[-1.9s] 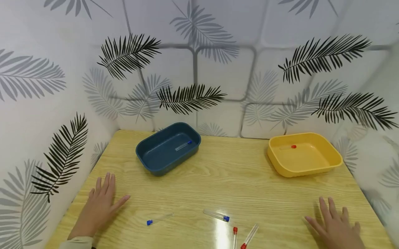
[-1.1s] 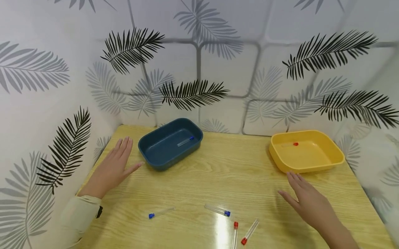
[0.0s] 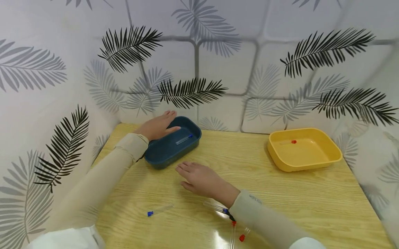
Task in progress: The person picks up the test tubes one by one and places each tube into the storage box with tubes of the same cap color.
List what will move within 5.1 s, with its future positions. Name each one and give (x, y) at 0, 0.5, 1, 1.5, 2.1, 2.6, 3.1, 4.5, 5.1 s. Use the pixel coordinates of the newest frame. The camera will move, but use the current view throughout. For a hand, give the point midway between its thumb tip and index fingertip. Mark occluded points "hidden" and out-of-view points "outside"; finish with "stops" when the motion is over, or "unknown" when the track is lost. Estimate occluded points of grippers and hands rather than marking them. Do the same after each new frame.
dark blue plastic storage box: (171, 142) (171, 142) (172, 143) (173, 143) (176, 148) (184, 149) (190, 150) (193, 154) (193, 156)
left hand: (181, 121) (191, 118) (193, 122) (193, 123) (184, 127) (180, 129) (178, 134) (182, 136) (190, 133)
right hand: (182, 171) (155, 178) (157, 175) (160, 172) (180, 177) (200, 171) (209, 168) (214, 174) (207, 186)

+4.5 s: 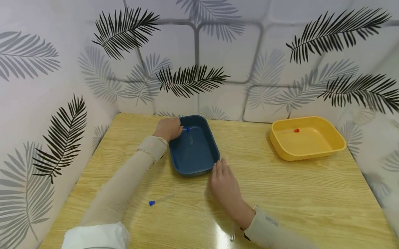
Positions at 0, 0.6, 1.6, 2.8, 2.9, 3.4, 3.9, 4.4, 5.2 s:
yellow plastic storage box: (307, 138) (307, 138) (307, 138) (306, 138) (307, 138) (307, 138) (305, 137) (298, 139) (284, 141)
left hand: (182, 126) (191, 123) (192, 123) (267, 141) (272, 145) (279, 152) (280, 152) (280, 158) (281, 168)
right hand: (215, 165) (208, 177) (208, 178) (323, 137) (327, 138) (328, 143) (325, 142) (318, 140) (302, 134)

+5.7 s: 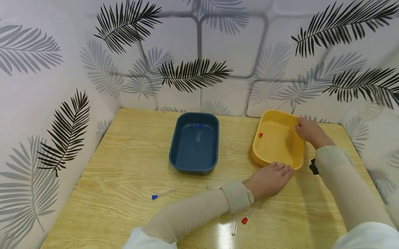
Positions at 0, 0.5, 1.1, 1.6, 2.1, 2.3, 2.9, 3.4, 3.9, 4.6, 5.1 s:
yellow plastic storage box: (279, 140) (273, 143) (263, 144) (255, 143) (251, 143) stops
left hand: (284, 171) (283, 174) (276, 175) (267, 175) (265, 175) (264, 175) (246, 151) (231, 143) (236, 152) stops
right hand: (289, 125) (277, 123) (266, 121) (260, 121) (256, 121) (256, 120) (267, 115) (275, 142) (251, 196) (245, 210) (245, 212)

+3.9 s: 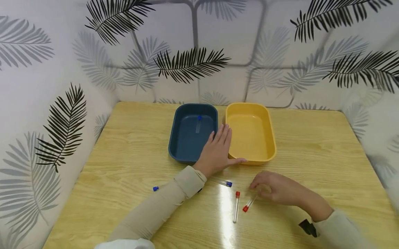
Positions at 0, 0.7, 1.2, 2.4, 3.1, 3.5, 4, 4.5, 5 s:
clear test tube with red cap: (252, 201) (250, 201) (250, 202) (271, 161) (268, 129) (262, 119) (256, 116) (248, 118) (249, 116)
right hand: (250, 186) (245, 199) (244, 201) (265, 161) (264, 129) (260, 118) (254, 115) (246, 115) (246, 114)

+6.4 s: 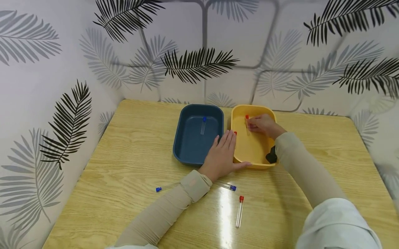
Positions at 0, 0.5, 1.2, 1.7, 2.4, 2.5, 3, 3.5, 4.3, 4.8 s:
clear test tube with red cap: (247, 124) (244, 127) (237, 126) stops
right hand: (245, 122) (244, 122) (245, 122) (247, 121) (267, 125) (270, 131) (272, 171) (260, 198) (238, 203) (237, 204)

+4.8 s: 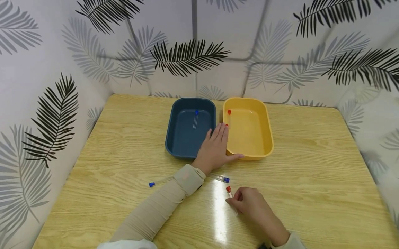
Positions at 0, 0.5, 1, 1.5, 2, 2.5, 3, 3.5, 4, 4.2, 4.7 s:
clear test tube with red cap: (233, 201) (234, 203) (240, 200) (257, 180) (273, 155) (272, 137) (263, 134) (256, 135) (249, 135) (247, 136) (244, 137)
right hand: (230, 196) (231, 196) (235, 194) (251, 173) (265, 150) (264, 133) (256, 133) (251, 135) (245, 135) (243, 135) (240, 136)

